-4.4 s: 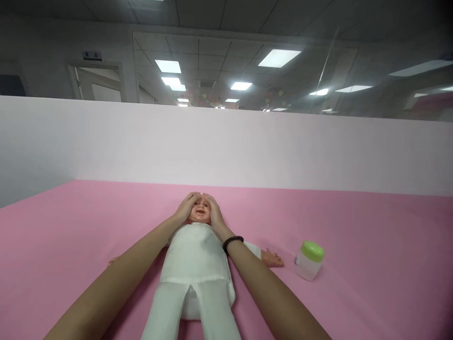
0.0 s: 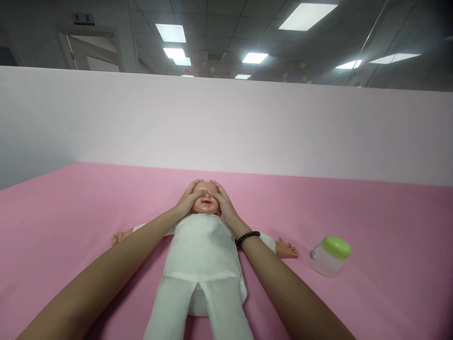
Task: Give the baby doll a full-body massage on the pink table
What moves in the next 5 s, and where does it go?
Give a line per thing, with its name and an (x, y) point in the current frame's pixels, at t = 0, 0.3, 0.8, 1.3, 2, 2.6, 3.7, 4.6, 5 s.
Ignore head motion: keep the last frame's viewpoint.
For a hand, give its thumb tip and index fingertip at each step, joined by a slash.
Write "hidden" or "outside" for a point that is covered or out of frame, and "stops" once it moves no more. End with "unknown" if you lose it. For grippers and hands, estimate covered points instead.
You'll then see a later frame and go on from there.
left hand: (206, 190)/(204, 182) (204, 190)/(204, 182) (204, 190)/(204, 182) (206, 189)/(204, 182) (205, 189)/(204, 182) (205, 189)/(204, 182) (205, 188)/(204, 181) (205, 213)/(206, 180) (203, 212)/(205, 180)
right hand: (210, 190)/(210, 181) (212, 191)/(210, 182) (211, 191)/(210, 181) (209, 191)/(210, 181) (211, 189)/(210, 181) (212, 188)/(210, 181) (213, 185)/(210, 179) (207, 213)/(209, 180) (211, 211)/(211, 180)

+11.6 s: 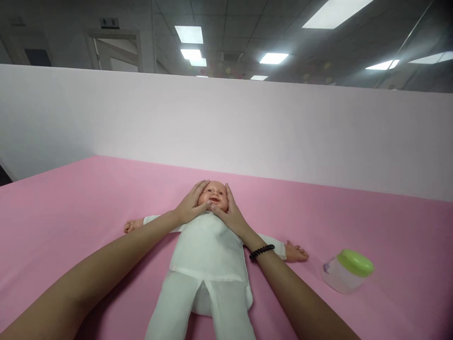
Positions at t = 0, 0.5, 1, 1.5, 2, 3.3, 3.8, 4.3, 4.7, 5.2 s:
left hand: (211, 202)/(209, 181) (194, 213)/(197, 198) (178, 230)/(183, 216) (146, 220)/(150, 213) (162, 199)/(157, 188) (166, 202)/(165, 196) (177, 236)/(188, 225) (163, 208)/(156, 195) (158, 204)/(140, 191) (201, 205)/(191, 179)
right hand: (211, 204)/(227, 182) (232, 221)/(228, 218) (268, 247)/(268, 237) (280, 248)/(278, 237) (277, 230)/(302, 214) (279, 231)/(289, 222) (260, 264)/(251, 243) (280, 234)/(301, 228) (279, 234)/(300, 226) (329, 249)/(373, 240)

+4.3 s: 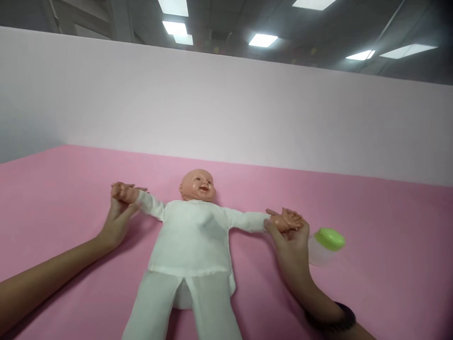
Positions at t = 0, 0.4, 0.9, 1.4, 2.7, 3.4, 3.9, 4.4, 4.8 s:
clear bottle with green cap: (325, 246) (325, 246) (325, 246) (266, 267) (279, 256) (299, 254) stops
left hand: (141, 201)/(133, 188) (137, 197)/(116, 184) (179, 198)/(169, 168) (226, 227)/(246, 237) (224, 222)/(250, 235) (228, 223)/(272, 253) (232, 225)/(266, 266) (181, 253)/(202, 236) (179, 260)/(196, 227)
right hand: (263, 221)/(284, 213) (263, 220)/(282, 211) (308, 231)/(347, 220) (260, 270)/(274, 234) (275, 260)/(282, 228) (250, 314)/(241, 270) (252, 307)/(239, 271) (215, 261)/(197, 237) (213, 265)/(203, 230)

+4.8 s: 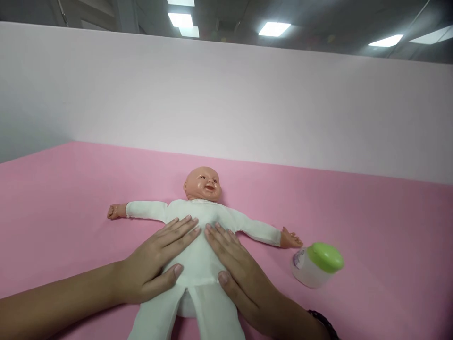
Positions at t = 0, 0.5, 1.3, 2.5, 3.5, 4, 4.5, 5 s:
left hand: (182, 266)/(200, 231) (173, 266)/(198, 249) (175, 272)/(201, 253) (177, 263)/(193, 228) (173, 251)/(190, 235) (174, 285)/(202, 252) (170, 254)/(189, 234) (174, 293)/(199, 246)
right hand: (219, 273)/(208, 234) (221, 283)/(202, 252) (223, 280)/(204, 249) (226, 267)/(216, 236) (226, 263)/(218, 241) (222, 305)/(207, 249) (224, 276)/(216, 240) (217, 300)/(204, 243)

